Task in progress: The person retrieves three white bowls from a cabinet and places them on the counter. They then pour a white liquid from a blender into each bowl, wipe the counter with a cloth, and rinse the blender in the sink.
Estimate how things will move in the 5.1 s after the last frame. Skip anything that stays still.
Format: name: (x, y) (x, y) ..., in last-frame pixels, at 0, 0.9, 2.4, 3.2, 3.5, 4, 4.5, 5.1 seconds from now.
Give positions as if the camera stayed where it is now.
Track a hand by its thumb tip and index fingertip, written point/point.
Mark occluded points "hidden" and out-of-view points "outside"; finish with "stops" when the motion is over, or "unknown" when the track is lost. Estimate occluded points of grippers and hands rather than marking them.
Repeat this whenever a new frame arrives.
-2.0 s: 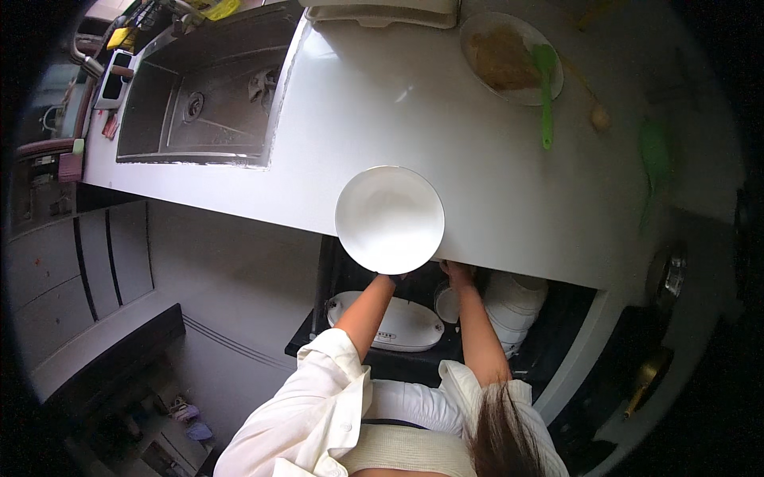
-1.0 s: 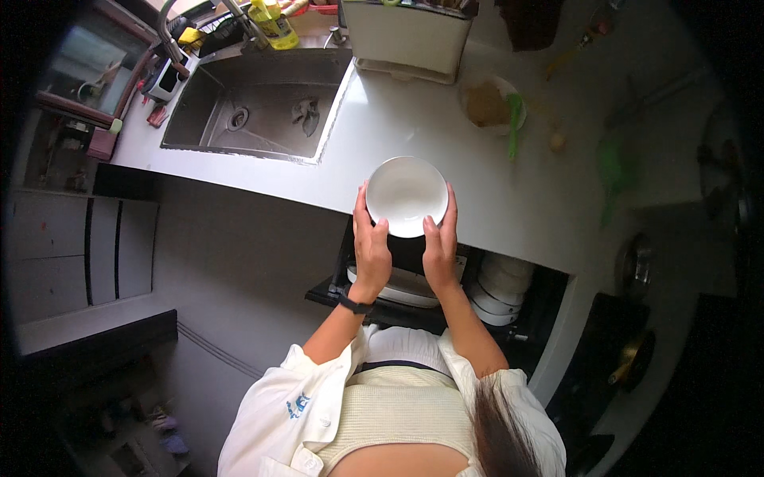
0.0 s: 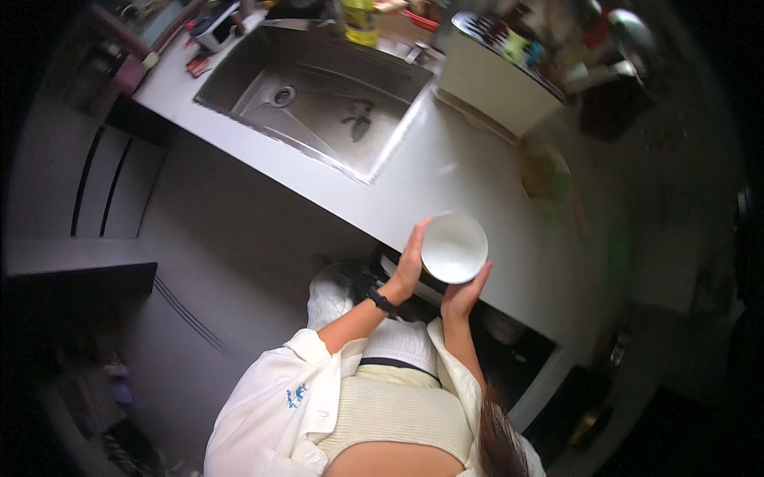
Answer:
white bowl: (454, 248) (160, 140) (155, 73) (166, 82) (166, 82) (184, 88) (195, 94) (175, 79)
left hand: (415, 227)/(435, 220) (131, 152)/(146, 140) (146, 72)/(156, 68) (146, 79)/(154, 77) (149, 80)/(157, 77) (151, 78)/(160, 76) (153, 78)/(162, 77) (145, 92)/(150, 92)
right hand: (492, 264)/(477, 241) (165, 117)/(169, 119) (150, 68)/(164, 62) (164, 82)/(172, 76) (165, 80)/(172, 74) (180, 87)/(187, 86) (191, 94)/(200, 91) (183, 62)/(190, 59)

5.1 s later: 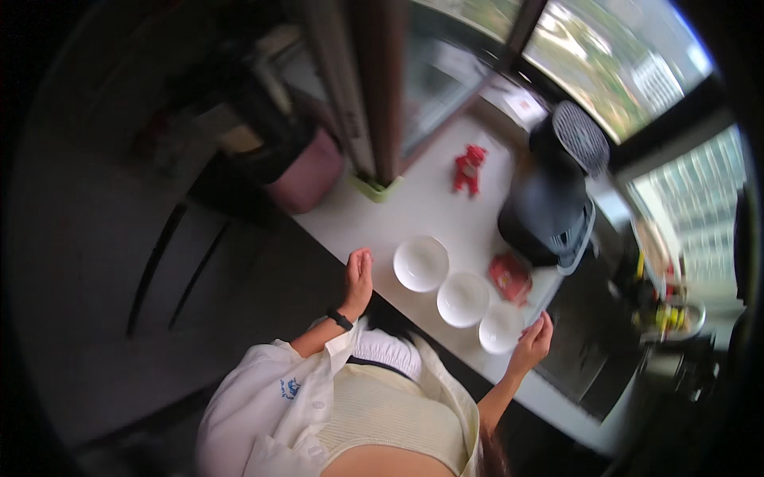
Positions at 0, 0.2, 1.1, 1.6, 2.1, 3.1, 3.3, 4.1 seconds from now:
glass blender jar: (245, 119) (245, 119) (245, 119) (245, 119) (245, 119) (230, 102) (241, 114) (248, 135)
left hand: (365, 257)/(369, 253) (348, 262)/(351, 256) (189, 100)/(193, 89) outside outside (155, 88)/(167, 72) (90, 162)/(88, 154) (144, 125)/(170, 97)
right hand: (540, 320)/(542, 312) (487, 276)/(483, 267) (303, 173)/(300, 175) (278, 163)/(278, 179) (264, 223)/(270, 221) (273, 106)/(311, 97) (303, 112)/(303, 97) (307, 123)/(316, 109)

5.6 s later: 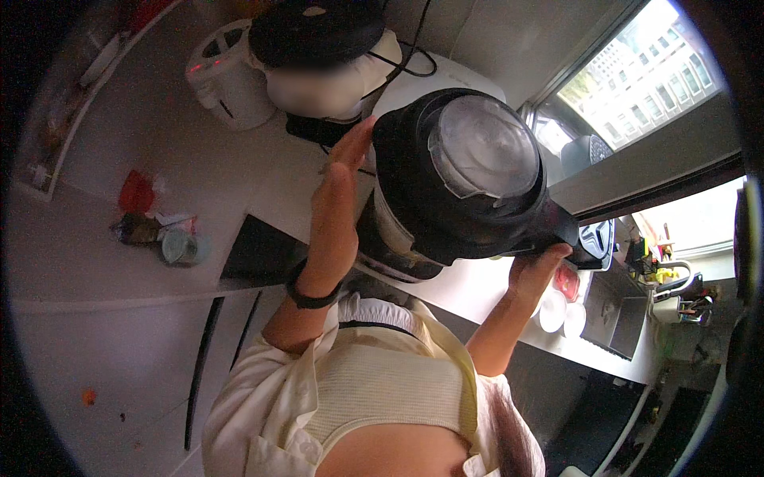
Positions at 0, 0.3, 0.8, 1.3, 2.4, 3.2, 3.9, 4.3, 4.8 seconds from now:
glass blender jar: (418, 221) (416, 220) (459, 217) (518, 331) (617, 397) (621, 361) (618, 363) stops
black blender lid with clear cap: (468, 169) (472, 169) (571, 190) (596, 373) (625, 401) (617, 357) (611, 358) (613, 360) (622, 362)
left hand: (334, 170)/(366, 124) (337, 167)/(369, 111) (280, 136)/(326, 82) (348, 213)/(354, 280) (583, 375)/(565, 391) (593, 392)/(586, 396) (596, 400)/(597, 395) (595, 398)/(595, 391) (603, 396)/(602, 383)
right hand: (569, 251)/(546, 201) (563, 245)/(541, 200) (636, 307)/(613, 245) (572, 463)/(581, 407) (600, 447)/(591, 430) (611, 396)/(600, 386) (605, 397)/(608, 385) (605, 400)/(605, 390) (604, 400)/(603, 392)

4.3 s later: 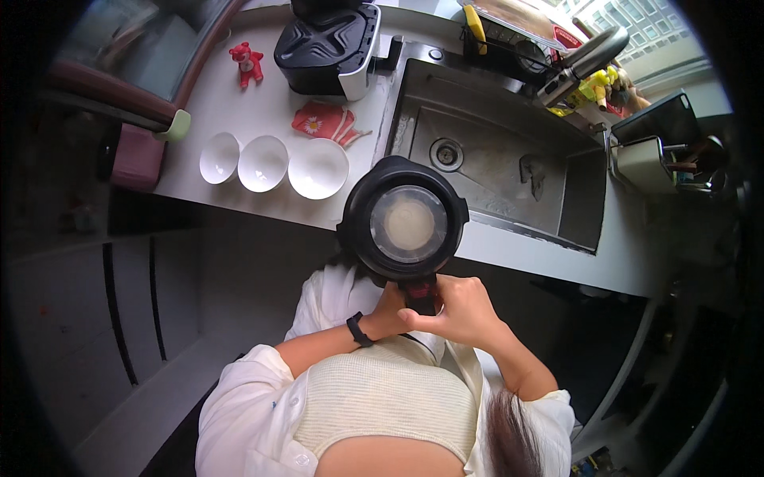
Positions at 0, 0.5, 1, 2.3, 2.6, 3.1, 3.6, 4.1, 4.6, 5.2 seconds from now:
glass blender jar: (400, 224) (385, 220) (381, 218) (383, 214) (383, 214) (380, 212) (383, 216) (381, 218) (396, 214) (406, 212)
black blender lid with clear cap: (405, 221) (417, 222) (423, 223) (435, 216) (437, 215) (424, 211) (432, 205) (434, 205) (449, 194) (491, 214)
left hand: (435, 311)/(431, 296) (438, 309)/(436, 279) (437, 312)/(438, 281) (428, 306)/(434, 286) (429, 307)/(434, 285) (427, 301)/(421, 292) (432, 300)/(424, 292) (434, 302)/(424, 293) (434, 298)/(426, 286) (434, 298)/(430, 282)
right hand: (404, 316)/(433, 296) (410, 317)/(429, 300) (423, 316)/(437, 301) (445, 307)/(483, 295) (459, 305)/(489, 283) (448, 262)/(444, 295) (455, 254)/(456, 294) (456, 253)/(459, 294) (486, 255)/(478, 302) (506, 285)/(462, 314)

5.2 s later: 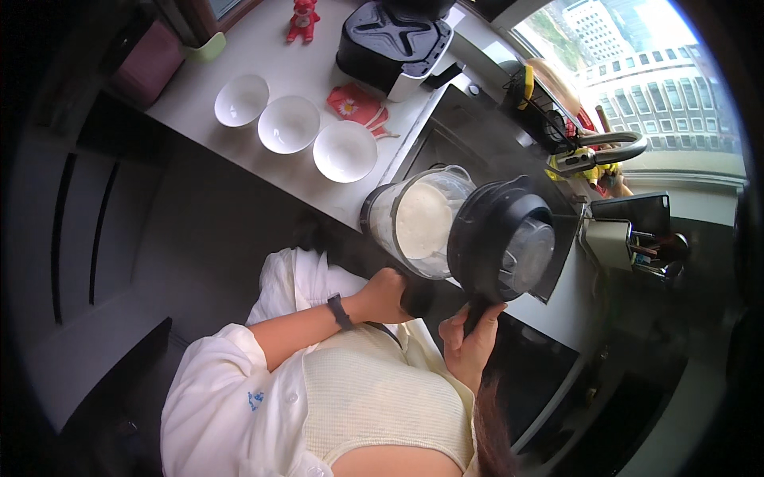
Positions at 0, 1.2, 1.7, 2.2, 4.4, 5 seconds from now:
glass blender jar: (414, 221) (405, 215) (413, 226) (419, 233) stops
black blender lid with clear cap: (507, 244) (466, 243) (473, 263) (478, 275) (479, 280) (483, 284)
left hand: (420, 306)/(419, 290) (408, 320)/(410, 301) (407, 323)/(409, 310) (409, 323)/(413, 316) stops
right hand: (507, 304)/(461, 323) (467, 297)/(453, 305) (468, 307)/(460, 301) (463, 319)/(463, 311) (429, 316)/(463, 304) (496, 322)/(470, 322)

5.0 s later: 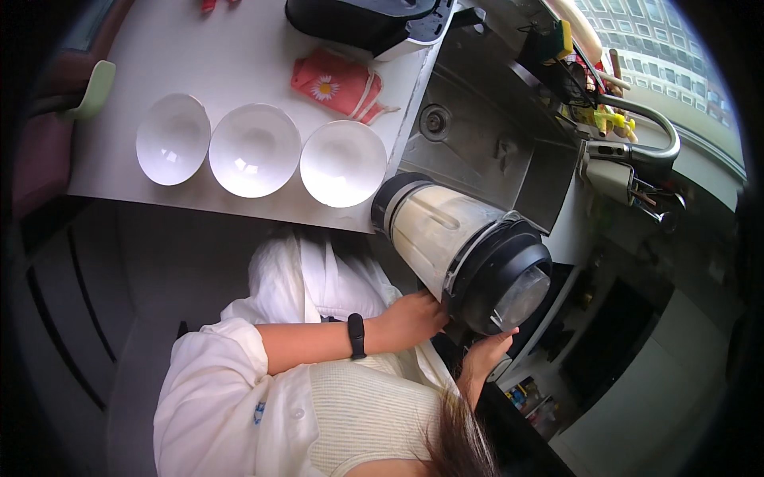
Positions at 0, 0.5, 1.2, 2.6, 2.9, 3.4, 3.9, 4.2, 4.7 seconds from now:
black blender lid with clear cap: (503, 281) (516, 291) (509, 284) (504, 292) (503, 294) (500, 298) (492, 308) (489, 308) (492, 281)
left hand: (435, 331)/(441, 320) (439, 329)/(448, 316) (442, 330)/(445, 318) (434, 330)/(441, 321) (433, 331)/(440, 321) (432, 333)/(436, 325) (433, 330)/(437, 324) (425, 334)/(427, 330) (414, 323)/(428, 314)
right hand: (516, 329)/(489, 314) (525, 344)/(494, 333) (516, 337)/(489, 325) (430, 344)/(461, 334) (428, 342)/(457, 339) (430, 343)/(449, 340) (430, 351)/(444, 336) (428, 352)/(439, 359) (482, 332)/(471, 303)

